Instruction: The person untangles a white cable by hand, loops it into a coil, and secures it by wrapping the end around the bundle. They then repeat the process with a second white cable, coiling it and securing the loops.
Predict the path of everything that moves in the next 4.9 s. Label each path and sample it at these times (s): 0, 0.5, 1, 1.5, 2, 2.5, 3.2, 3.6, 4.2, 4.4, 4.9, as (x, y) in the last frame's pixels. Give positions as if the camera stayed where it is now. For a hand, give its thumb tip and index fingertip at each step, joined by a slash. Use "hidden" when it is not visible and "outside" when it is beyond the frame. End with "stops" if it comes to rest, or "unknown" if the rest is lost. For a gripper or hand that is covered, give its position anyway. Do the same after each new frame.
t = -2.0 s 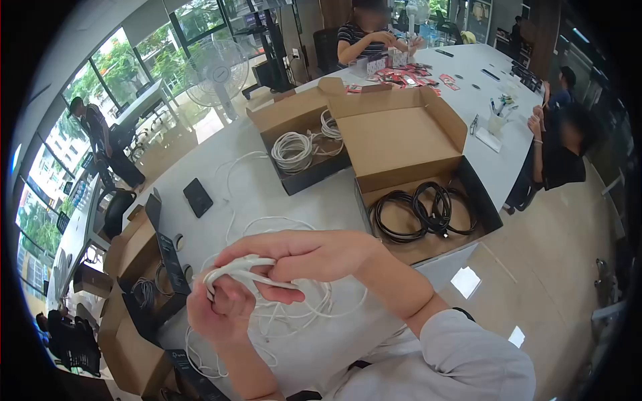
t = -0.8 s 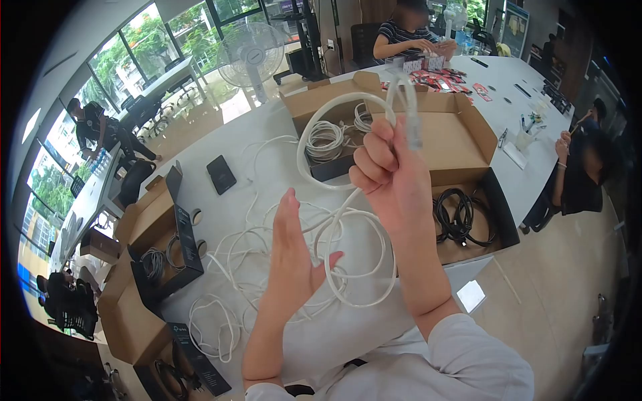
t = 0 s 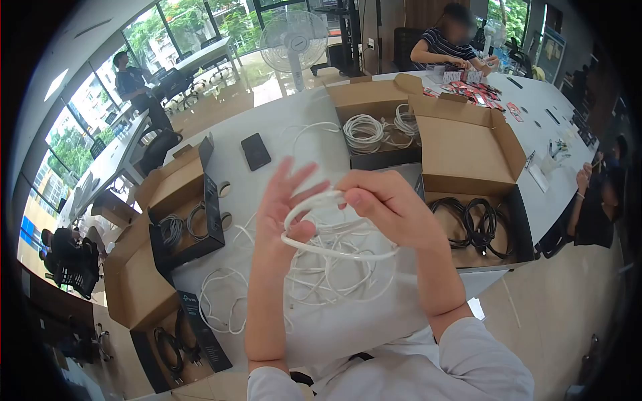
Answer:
thick white network cable: (329, 226) (316, 213) (314, 211) (334, 204) (331, 205) (339, 193) (321, 200) (323, 204) (336, 200) (353, 174) (350, 182)
left hand: (313, 228)/(285, 159) (280, 206)/(299, 219) (297, 198)/(296, 228) (279, 187)/(307, 204) (279, 189)/(297, 220) (278, 192)/(304, 220) (271, 191)/(291, 221) (269, 190)/(293, 219) (281, 195)/(313, 192) (297, 227)/(301, 173) (300, 220)/(299, 196)
right hand: (347, 192)/(343, 202) (347, 160)/(318, 180) (345, 172)/(319, 158) (346, 160)/(327, 160) (349, 158)/(334, 173) (366, 144)/(348, 162) (343, 174)/(327, 167) (351, 160)/(339, 192) (357, 153)/(365, 189) (389, 132)/(387, 168) (388, 134)/(388, 167)

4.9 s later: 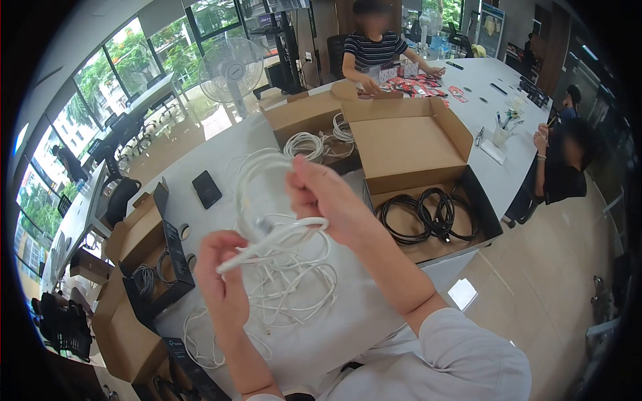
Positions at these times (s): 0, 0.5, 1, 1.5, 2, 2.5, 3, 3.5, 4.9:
thick white network cable: (273, 211) (263, 243) (262, 245) (255, 232) (244, 229) (241, 234) (252, 235) (251, 241) (254, 236)
left hand: (234, 255)/(233, 232) (221, 242)/(246, 225) (225, 259)/(238, 250) (209, 239)/(219, 254) (189, 240)/(210, 260) (184, 237)/(202, 261) (194, 239)/(214, 268) (194, 242)/(214, 275) (189, 243)/(210, 274)
right hand: (300, 156)/(308, 188) (266, 201)/(280, 229) (262, 205)/(278, 234) (279, 182)/(250, 197) (266, 198)/(243, 210) (259, 205)/(240, 224) (278, 209)/(249, 211) (282, 222)/(246, 222) (284, 223)/(250, 228)

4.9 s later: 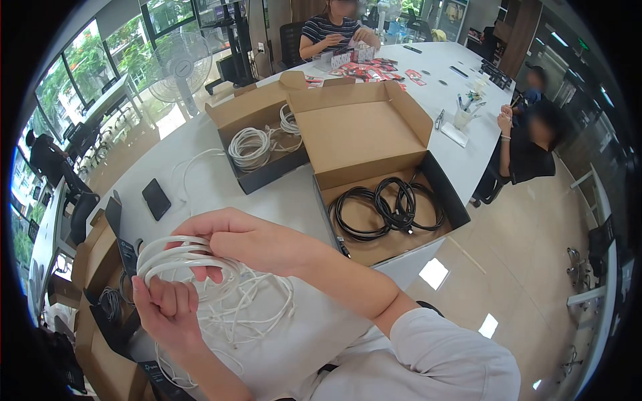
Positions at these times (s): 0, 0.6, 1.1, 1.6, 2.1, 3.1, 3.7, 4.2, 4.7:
thick white network cable: (187, 263) (186, 263) (177, 260) (178, 254) (230, 170) (182, 240) (181, 235) (175, 244) (188, 272)
left hand: (128, 275)/(154, 306) (128, 275)/(154, 307) (131, 274)/(155, 302) (143, 267)/(164, 257) (218, 257)/(191, 226) (125, 255)/(151, 235) (143, 258)/(159, 237) (138, 266)/(151, 253) (178, 283)/(159, 231)
right hand: (212, 249)/(177, 259) (215, 253)/(171, 253) (188, 238)/(170, 249) (191, 223)/(181, 248) (289, 124)/(244, 133) (192, 298)/(159, 276) (209, 290)/(197, 286) (206, 305)/(196, 298) (191, 268)/(182, 249)

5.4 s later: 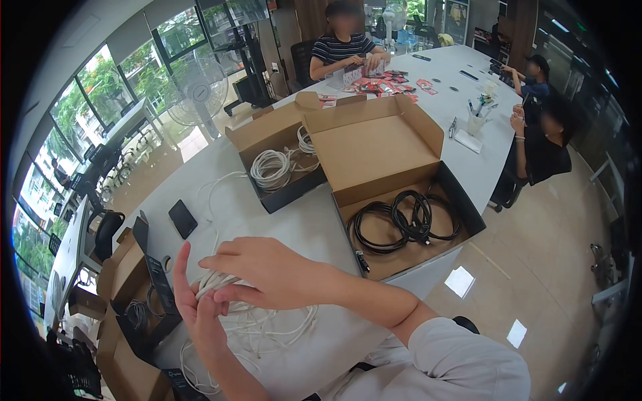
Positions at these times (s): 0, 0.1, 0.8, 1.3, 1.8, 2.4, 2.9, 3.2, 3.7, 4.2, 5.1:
thick white network cable: (221, 284) (218, 282) (227, 287) (200, 268) (180, 272) (214, 264) (224, 259) (223, 261) (222, 271) (249, 274) (233, 283)
left hand: (212, 291)/(186, 248) (210, 288)/(185, 249) (217, 297)/(231, 264) (152, 289)/(168, 283) (138, 299)/(150, 284) (165, 281)/(184, 299) (184, 275)/(210, 262) (190, 273)/(209, 252) (212, 280)/(201, 273) (256, 282)/(230, 265) (238, 287)/(224, 250)
right hand: (225, 291)/(208, 264) (228, 291)/(213, 264) (236, 289)/(226, 270) (227, 260)/(231, 243) (210, 281)/(202, 249) (227, 216)/(211, 240) (218, 258)/(210, 248) (225, 275)/(218, 236) (227, 283)/(221, 262) (251, 283)/(245, 272) (245, 289)/(228, 271)

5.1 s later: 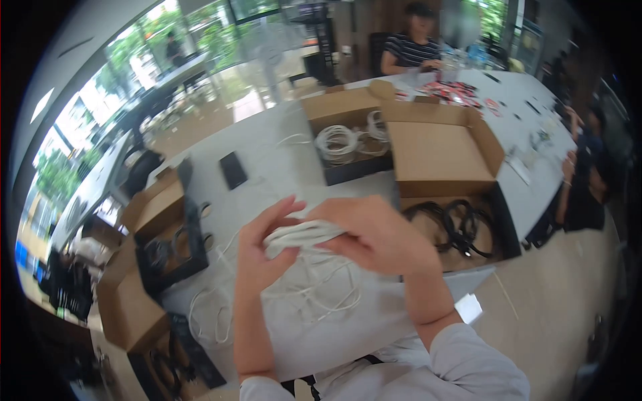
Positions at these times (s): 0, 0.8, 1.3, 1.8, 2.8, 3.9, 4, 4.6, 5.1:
thick white network cable: (303, 237) (290, 227) (301, 234) (299, 236) (303, 230) (280, 216) (275, 215) (236, 219) (176, 232)
tangled thin white cables: (309, 283) (309, 283) (309, 283) (309, 283) (309, 283) (309, 283) (309, 283) (309, 283) (320, 257)
left hand: (301, 243)/(298, 203) (285, 225)/(275, 208) (243, 305)/(269, 286) (286, 274)/(269, 259) (246, 235)/(274, 263) (239, 221)/(250, 252) (235, 218)/(246, 247) (192, 232)/(212, 258) (136, 258)/(161, 286)
right hand: (320, 244)/(309, 221) (305, 234)/(294, 214) (312, 233)/(301, 215) (306, 194)/(303, 208) (308, 223)/(311, 221) (310, 224)/(312, 165) (312, 233)/(313, 176) (311, 280)/(301, 261) (326, 236)/(325, 220)

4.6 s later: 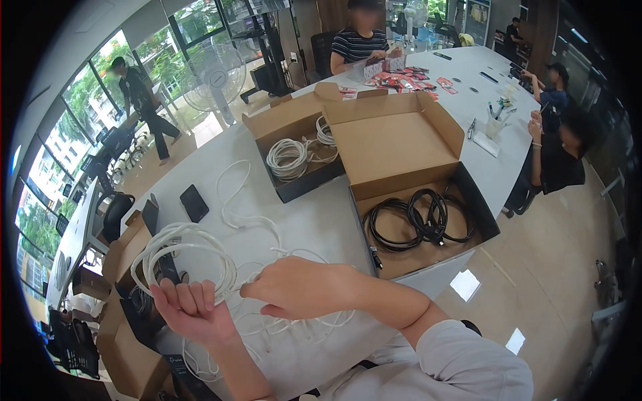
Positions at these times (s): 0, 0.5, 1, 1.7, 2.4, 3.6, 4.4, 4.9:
thick white network cable: (186, 266) (138, 288) (136, 292) (131, 296) (122, 308) (124, 300) (229, 253) (238, 255)
tangled thin white cables: (286, 306) (280, 283) (286, 271) (265, 275) (276, 262) (261, 320) stops
left hand: (151, 285)/(174, 306) (112, 317)/(139, 337) (109, 316)/(136, 340) (109, 330)/(139, 345) (109, 346)/(139, 355) (108, 336)/(139, 347) (273, 274)/(251, 279) (293, 276)/(263, 286)
right hand: (270, 310)/(257, 293) (279, 262)/(275, 247) (288, 228)/(293, 214) (279, 205)/(279, 196) (304, 154)/(297, 141) (252, 259)/(232, 241) (256, 212)/(232, 210) (234, 253)/(240, 193)

